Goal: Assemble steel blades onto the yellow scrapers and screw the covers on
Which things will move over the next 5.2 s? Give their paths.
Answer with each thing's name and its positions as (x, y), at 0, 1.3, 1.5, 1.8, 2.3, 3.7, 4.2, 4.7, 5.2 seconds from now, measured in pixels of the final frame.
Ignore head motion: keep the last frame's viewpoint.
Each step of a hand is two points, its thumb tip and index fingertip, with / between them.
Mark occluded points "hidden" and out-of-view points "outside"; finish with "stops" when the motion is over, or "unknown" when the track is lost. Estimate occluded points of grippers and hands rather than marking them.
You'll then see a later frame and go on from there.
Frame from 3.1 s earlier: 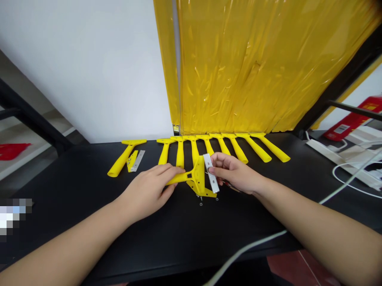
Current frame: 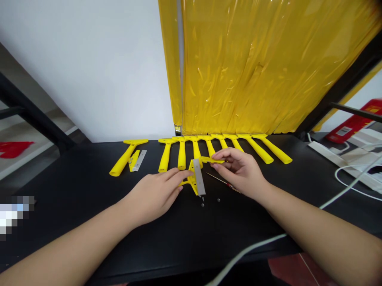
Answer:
steel blade: (199, 177) (200, 179) (201, 178) (201, 178) (202, 178) (205, 177) (208, 180) (203, 176) (201, 177)
yellow blade cover: (212, 160) (199, 182) (200, 182) (199, 182) (200, 183) (200, 179) (202, 181) (198, 176) (196, 177)
left hand: (179, 186)/(191, 175) (182, 188)/(191, 177) (182, 188)/(192, 176) (182, 188)/(193, 176) (182, 188)/(195, 176) (183, 187)/(196, 175) (178, 188)/(200, 182) (178, 185)/(195, 178) (177, 186)/(194, 179)
right hand: (215, 167)/(215, 162) (204, 198)/(195, 187) (208, 197)/(198, 187) (209, 200)/(200, 188) (211, 198)/(202, 190) (206, 175)/(208, 165) (201, 181)/(204, 178) (209, 182)/(209, 182) (222, 202)/(220, 206)

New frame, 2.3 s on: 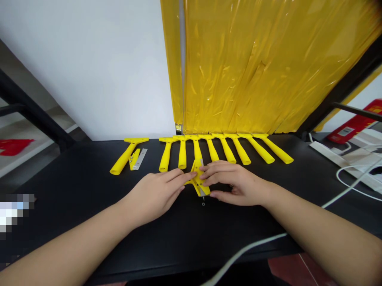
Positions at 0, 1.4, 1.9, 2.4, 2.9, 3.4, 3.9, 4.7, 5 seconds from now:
yellow scraper handle: (187, 182) (188, 182) (183, 182) (180, 176) (178, 177) (184, 186) (185, 189) (179, 170) (178, 172)
steel blade: (203, 177) (206, 176) (209, 179) (204, 175) (202, 176) (209, 189) (211, 190) (199, 170) (199, 171)
yellow blade cover: (201, 182) (201, 178) (203, 180) (199, 175) (197, 176) (203, 187) (205, 190) (194, 170) (194, 171)
small steel nut: (219, 199) (219, 199) (219, 199) (219, 199) (218, 200) (205, 178) (204, 179) (192, 162) (192, 163)
left hand: (183, 187)/(195, 175) (184, 186)/(196, 174) (178, 187)/(201, 181) (178, 184)/(196, 177) (178, 184)/(195, 178) (181, 193)/(201, 188) (181, 195)/(202, 191) (177, 180)/(192, 174) (177, 180)/(193, 174)
right hand: (212, 197)/(203, 189) (207, 174)/(209, 164) (202, 180)/(205, 177) (210, 181)/(210, 181) (222, 201)/(221, 205) (206, 180)/(206, 180) (202, 178)/(209, 170) (207, 207)/(202, 207) (208, 206)/(205, 208)

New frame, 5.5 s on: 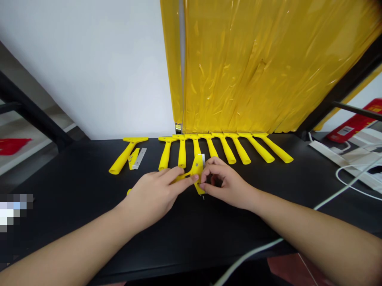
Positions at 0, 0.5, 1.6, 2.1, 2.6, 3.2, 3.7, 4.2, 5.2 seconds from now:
yellow scraper handle: (180, 178) (181, 178) (180, 166) (164, 189) (165, 189) (170, 197) (169, 200) (164, 188) (162, 187)
steel blade: (204, 169) (206, 170) (198, 165) (192, 154) (194, 156) (198, 160) (200, 164) (193, 156) (185, 149)
yellow blade cover: (198, 172) (199, 172) (192, 167) (189, 160) (190, 162) (195, 167) (196, 171) (189, 163) (182, 156)
small steel screw: (204, 198) (204, 198) (204, 198) (201, 197) (207, 175) (202, 175) (202, 178) (197, 167) (189, 160)
left hand: (179, 186)/(195, 179) (179, 186)/(197, 178) (177, 182)/(193, 177) (182, 174)/(182, 163) (180, 174)/(179, 163) (187, 180)/(184, 170) (187, 184)/(185, 173) (178, 175)/(177, 164) (178, 170)/(173, 161)
right hand: (201, 187)/(203, 184) (199, 184)/(209, 173) (205, 184)/(205, 187) (204, 200)/(203, 199) (206, 178)/(209, 176) (205, 177)/(204, 178) (204, 180)/(210, 173) (216, 176)/(219, 169) (221, 180)/(222, 181)

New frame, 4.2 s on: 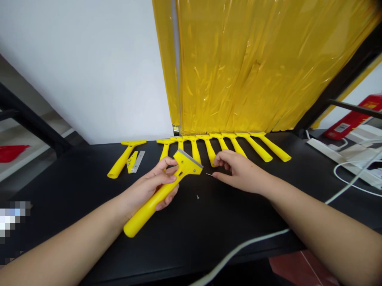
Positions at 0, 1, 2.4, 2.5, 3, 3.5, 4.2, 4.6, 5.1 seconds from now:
yellow scraper handle: (162, 191) (161, 190) (165, 183) (165, 183) (167, 178) (169, 177) (168, 180) (167, 183) (166, 184)
steel blade: (190, 158) (183, 152) (185, 154) (185, 153) (185, 153) (185, 154) (186, 158) (186, 161) (185, 163)
yellow blade cover: (187, 165) (180, 158) (181, 159) (181, 159) (180, 158) (181, 159) (182, 161) (181, 164) (181, 165)
small red-handled screwdriver: (216, 176) (213, 175) (212, 164) (211, 164) (211, 164) (211, 163) (212, 164) stops
small steel screw: (195, 169) (186, 162) hidden hidden hidden hidden hidden hidden hidden
left hand: (176, 177)/(175, 167) (176, 173)/(171, 163) (177, 175)/(173, 168) (177, 175)/(173, 169) (175, 177)/(171, 169) (176, 177)/(171, 170) (175, 180)/(176, 173) (171, 185)/(177, 177) (171, 187)/(176, 179)
right hand: (214, 177)/(217, 170) (219, 181)/(221, 182) (211, 168)/(214, 166) (211, 163)/(215, 167) (213, 160)/(214, 171) (211, 164)/(213, 169) (213, 157)/(215, 172) (211, 163)/(215, 174) (211, 164)/(221, 178)

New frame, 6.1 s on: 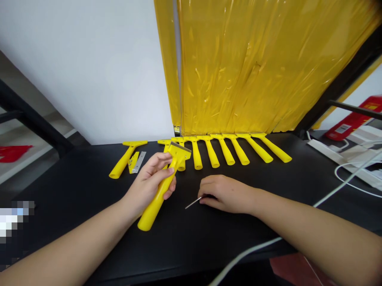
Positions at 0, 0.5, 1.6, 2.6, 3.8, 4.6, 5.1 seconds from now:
yellow scraper handle: (163, 188) (172, 205) (168, 191) (167, 188) (170, 177) (174, 175) (175, 175)
steel blade: (181, 147) (204, 174) (186, 153) (183, 155) (182, 146) (181, 141) (184, 141)
yellow blade cover: (178, 153) (202, 182) (183, 160) (180, 161) (179, 152) (179, 147) (181, 146)
small red-handled screwdriver: (202, 197) (216, 172) (212, 170) (209, 168) (213, 157) (211, 156) (210, 160)
small steel screw: (199, 199) (203, 173) (182, 159) hidden hidden hidden hidden
left hand: (176, 169)/(171, 160) (191, 186)/(194, 178) (184, 172)/(178, 164) (180, 173)/(179, 163) (181, 167)/(180, 154) (183, 162)/(178, 150) (183, 164)/(176, 155)
right hand: (202, 202)/(201, 204) (204, 176)/(203, 176) (212, 177)/(208, 173) (208, 170)/(206, 166) (212, 163)/(215, 159) (208, 157)/(214, 163) (207, 161)/(214, 173)

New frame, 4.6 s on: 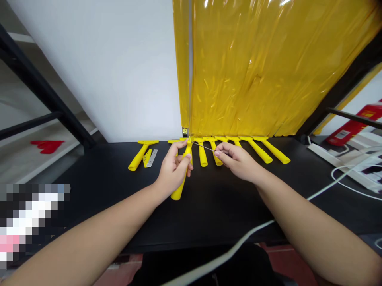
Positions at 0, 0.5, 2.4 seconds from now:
yellow scraper handle: (184, 167) (186, 166) (162, 150)
steel blade: (191, 139) (193, 139) (158, 126)
yellow blade cover: (189, 144) (191, 143) (159, 130)
small red-handled screwdriver: (215, 152) (214, 155) (290, 131)
left hand: (192, 156)/(188, 147) (192, 158)/(187, 150) (165, 139)/(157, 134)
right hand: (213, 152)/(218, 158) (212, 155)/(218, 166) (292, 122)/(298, 124)

